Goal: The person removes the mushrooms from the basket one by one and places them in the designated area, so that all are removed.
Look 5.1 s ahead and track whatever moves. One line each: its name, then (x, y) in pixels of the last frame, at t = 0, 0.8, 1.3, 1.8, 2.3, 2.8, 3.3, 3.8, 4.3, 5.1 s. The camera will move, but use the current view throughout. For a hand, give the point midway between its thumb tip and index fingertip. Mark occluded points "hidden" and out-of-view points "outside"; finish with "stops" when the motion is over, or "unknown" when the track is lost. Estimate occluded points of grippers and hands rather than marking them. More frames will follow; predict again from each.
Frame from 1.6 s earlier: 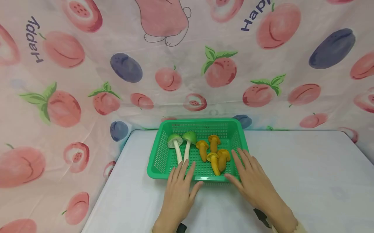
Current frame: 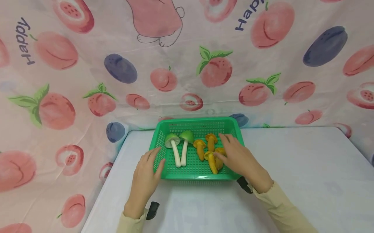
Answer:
yellow toy mushroom: (219, 159) (219, 159) (219, 159) (219, 159) (219, 159) (219, 159) (218, 158) (220, 157) (221, 151) (223, 144)
left hand: (164, 154) (158, 146) stops
right hand: (218, 144) (214, 141) (215, 141) (218, 142) (219, 148) (219, 151) (218, 152) (217, 150) (218, 144) (221, 138)

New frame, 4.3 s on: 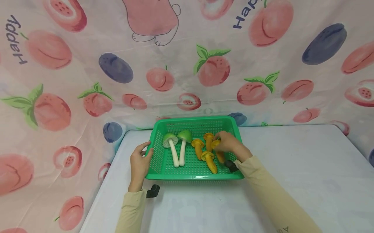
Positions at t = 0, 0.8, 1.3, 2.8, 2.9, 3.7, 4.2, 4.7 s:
yellow toy mushroom: (219, 151) (222, 144) (227, 141) (249, 140) (250, 140) (252, 145) stops
right hand: (216, 144) (219, 138) (224, 135) (246, 134) (247, 135) (251, 139) stops

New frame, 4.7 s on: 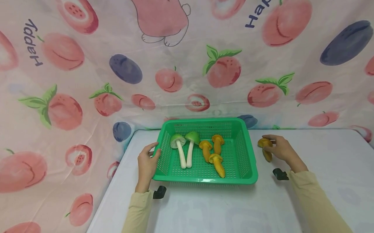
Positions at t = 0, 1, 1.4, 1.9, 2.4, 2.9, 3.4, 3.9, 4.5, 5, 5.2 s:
right hand: (264, 142) (262, 143) (263, 140) (258, 135) (251, 132) (244, 130) (235, 131) (227, 133) (223, 136) (221, 138) (220, 140)

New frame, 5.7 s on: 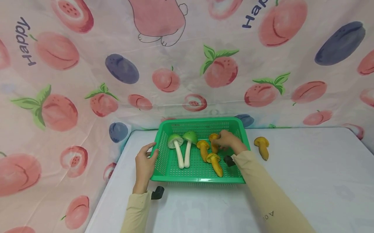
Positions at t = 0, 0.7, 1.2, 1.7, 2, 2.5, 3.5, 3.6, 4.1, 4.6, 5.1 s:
yellow toy mushroom: (215, 142) (216, 142) (216, 141) (218, 139) (219, 137) (222, 135) (236, 135) (238, 134) (247, 136) (256, 138) (265, 141)
right hand: (216, 143) (219, 142) (221, 141) (220, 138) (221, 137) (224, 135) (239, 135) (240, 135) (249, 136) (259, 138) (268, 141)

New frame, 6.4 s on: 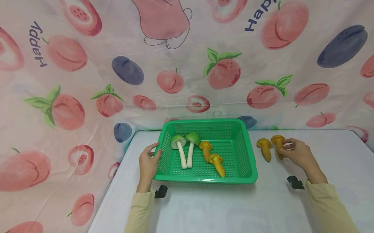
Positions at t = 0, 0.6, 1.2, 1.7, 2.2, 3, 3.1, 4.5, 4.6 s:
right hand: (282, 147) (282, 150) (282, 150) (282, 151) (277, 143) (261, 137) (260, 136) (244, 131) (243, 131)

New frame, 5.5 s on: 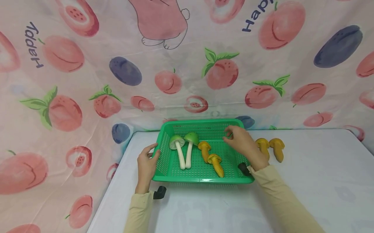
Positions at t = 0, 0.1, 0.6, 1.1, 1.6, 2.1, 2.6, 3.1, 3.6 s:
right hand: (224, 135) (223, 137) (217, 142) (214, 149) (213, 154) (214, 158) (214, 159) (214, 159) (215, 153)

